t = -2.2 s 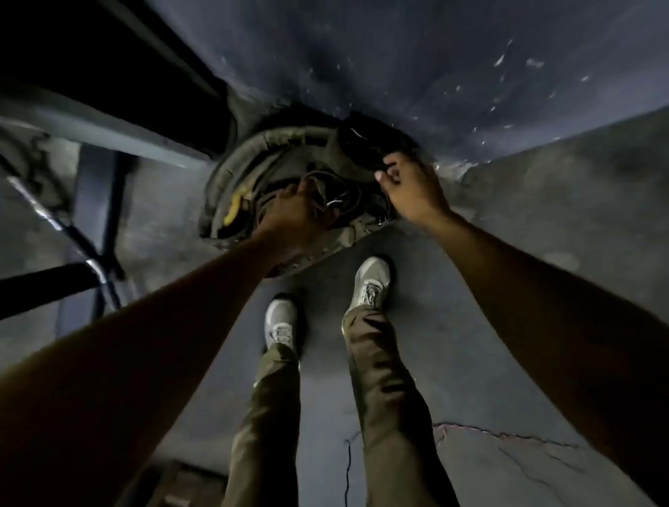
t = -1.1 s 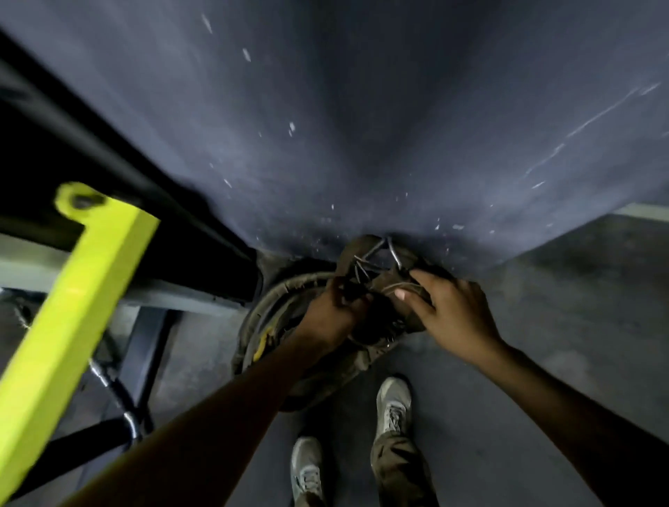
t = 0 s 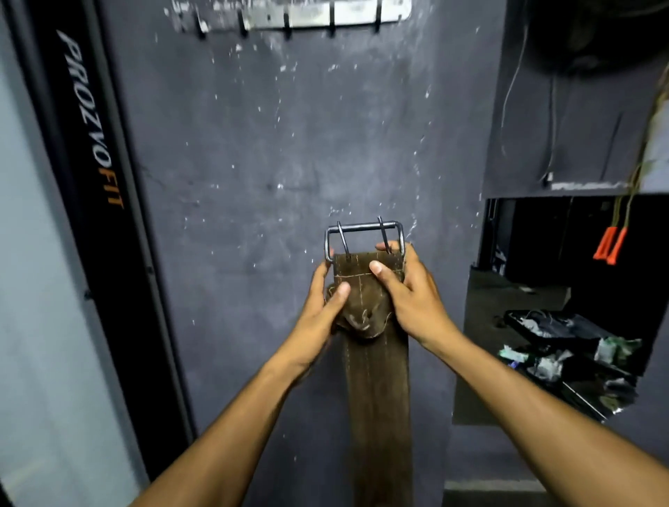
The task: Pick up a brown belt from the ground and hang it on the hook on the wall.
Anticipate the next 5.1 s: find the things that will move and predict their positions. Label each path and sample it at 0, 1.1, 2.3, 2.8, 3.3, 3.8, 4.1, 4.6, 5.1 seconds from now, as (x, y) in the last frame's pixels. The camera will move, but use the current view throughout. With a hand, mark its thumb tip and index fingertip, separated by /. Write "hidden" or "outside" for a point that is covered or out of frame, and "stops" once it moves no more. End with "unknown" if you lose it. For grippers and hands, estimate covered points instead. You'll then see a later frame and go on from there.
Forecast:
brown leather weightlifting belt: (378, 429) (367, 387) (361, 436) (352, 431) (341, 431) (342, 424) (352, 349) (376, 231) (384, 202)
left hand: (348, 283)/(337, 258) (362, 310)/(367, 308) (328, 230)/(340, 232) (335, 208)/(342, 206) (307, 181)/(316, 180) (334, 215)/(341, 225) (337, 179)/(335, 177) (363, 53)/(348, 52) (376, 45)/(351, 10)
right hand: (373, 263)/(377, 250) (358, 174)/(367, 165) (341, 239)/(350, 226) (357, 306)/(354, 296) (342, 397)/(337, 391) (375, 205)/(360, 220) (383, 175)/(372, 187) (399, 48)/(415, 22) (403, 36)/(417, 4)

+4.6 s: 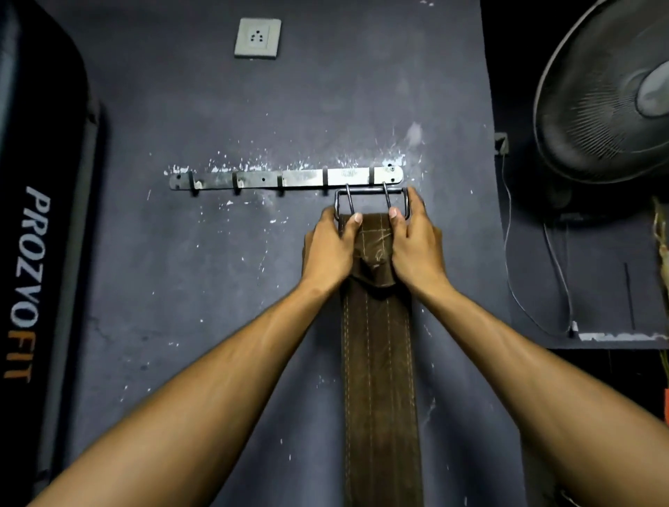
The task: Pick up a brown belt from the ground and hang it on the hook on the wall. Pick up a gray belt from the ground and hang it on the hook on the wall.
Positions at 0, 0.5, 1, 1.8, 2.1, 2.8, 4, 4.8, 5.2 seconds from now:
brown leather weightlifting belt: (380, 408) (389, 361) (376, 422) (375, 503) outside (372, 480) stops
left hand: (356, 212)/(341, 210) (370, 203)/(344, 175) (361, 255)/(363, 266) (353, 504)/(364, 489) outside outside outside outside outside
right hand: (396, 208)/(410, 186) (397, 197)/(409, 172) (392, 242)/(396, 238) (381, 460)/(375, 441) outside outside outside outside outside

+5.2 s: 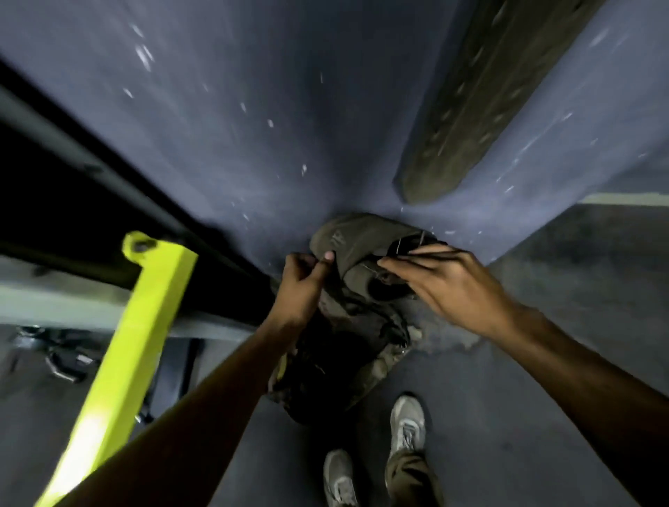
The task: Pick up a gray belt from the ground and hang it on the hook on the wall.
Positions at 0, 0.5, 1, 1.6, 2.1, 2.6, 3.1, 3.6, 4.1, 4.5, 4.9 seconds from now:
gray weightlifting belt with frayed stitching: (361, 256) (430, 351) hidden hidden hidden hidden hidden hidden hidden hidden hidden
left hand: (329, 253)/(321, 261) (391, 73)/(459, 137) unknown

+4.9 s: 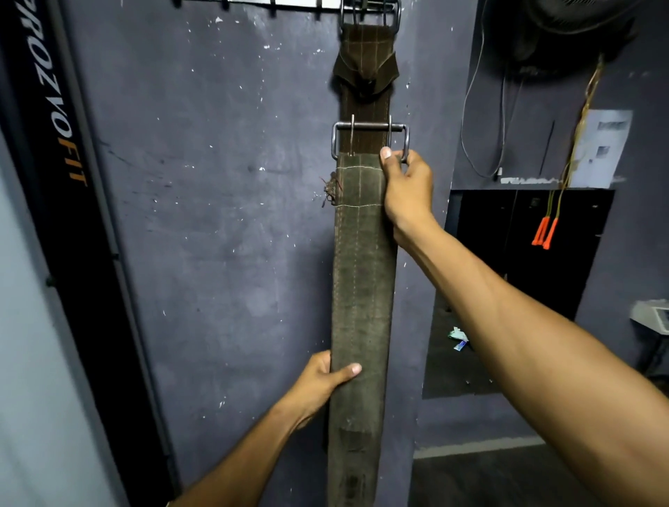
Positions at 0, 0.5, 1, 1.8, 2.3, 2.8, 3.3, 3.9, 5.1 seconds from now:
gray weightlifting belt with frayed stitching: (359, 371) (349, 381) (348, 401) (340, 373) (340, 349) (331, 237) (327, 179) (314, 232) (332, 281)
left hand: (363, 365)/(365, 357) (347, 280)/(352, 279) (320, 206)/(324, 218) (309, 151)/(315, 165) (312, 142)/(319, 157) (312, 72)/(284, 41) (311, 36)/(301, 5) (309, 144)/(318, 148) (331, 381)/(338, 375)
right hand: (386, 147)/(383, 163) (363, 188)/(361, 201) (331, 295)/(327, 287) (330, 387)/(332, 369) (344, 169)/(365, 138) (337, 71)/(359, 46) (326, 6)/outside (326, 135)/(327, 126) (344, 353)/(337, 347)

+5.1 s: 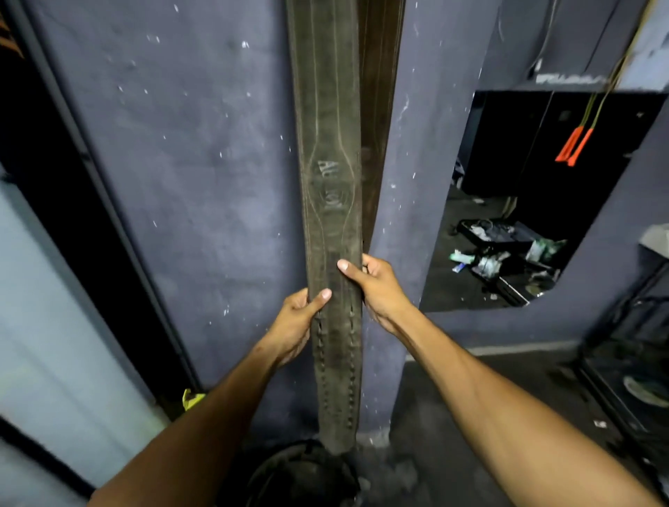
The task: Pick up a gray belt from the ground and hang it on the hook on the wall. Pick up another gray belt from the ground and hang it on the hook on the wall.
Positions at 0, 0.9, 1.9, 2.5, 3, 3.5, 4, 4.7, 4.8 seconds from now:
gray weightlifting belt with frayed stitching: (332, 193) outside stops
gray weightlifting belt with keeper loop: hidden hidden outside outside (296, 431) (298, 363) (317, 285) (328, 234) (323, 239)
left hand: (329, 292)/(336, 288) (298, 394)/(299, 399) outside outside (282, 419)/(281, 411) (289, 298)/(279, 269) (305, 185)/(318, 179) (314, 122)/(326, 124) (314, 130)/(326, 137)
right hand: (343, 265)/(336, 260) (334, 373)/(332, 379) outside outside/(284, 503) (301, 413)/(304, 400) (298, 290)/(314, 267) (335, 119)/(352, 91) outside outside

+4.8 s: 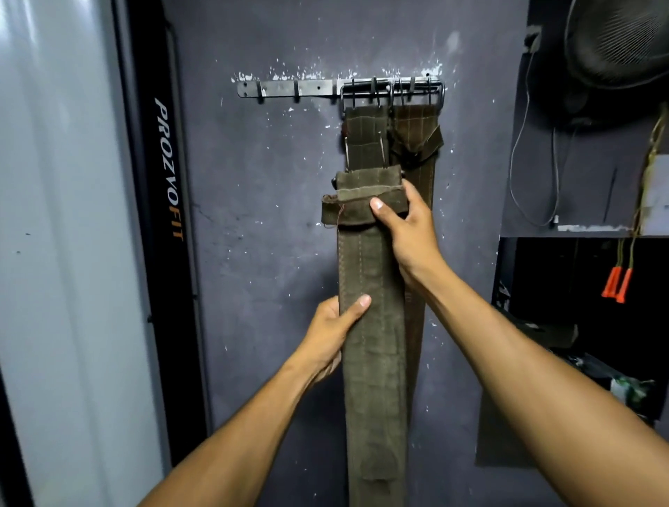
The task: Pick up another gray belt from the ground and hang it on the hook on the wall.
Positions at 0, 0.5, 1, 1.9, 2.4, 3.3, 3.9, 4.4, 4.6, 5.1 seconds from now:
gray weightlifting belt with keeper loop: (374, 382) (365, 389) (359, 411) (347, 423) (351, 408) (335, 347) (336, 228) (341, 221) (340, 220) (326, 223)
left hand: (370, 298)/(377, 300) (372, 407)/(374, 406) (359, 424)/(363, 414) (343, 239)/(342, 245) (333, 196)/(332, 204) (334, 189)/(335, 199) (310, 100)/(313, 115) (321, 101)/(310, 122) (316, 99)/(307, 110) (311, 100)/(306, 103)
right hand: (372, 202)/(379, 184) (371, 198)/(378, 183) (362, 225)/(367, 211) (351, 352)/(351, 338) (344, 403)/(345, 392) (356, 192)/(363, 192) (328, 97)/(351, 78) (338, 97)/(358, 76) (333, 96)/(354, 74) (347, 111)/(349, 94)

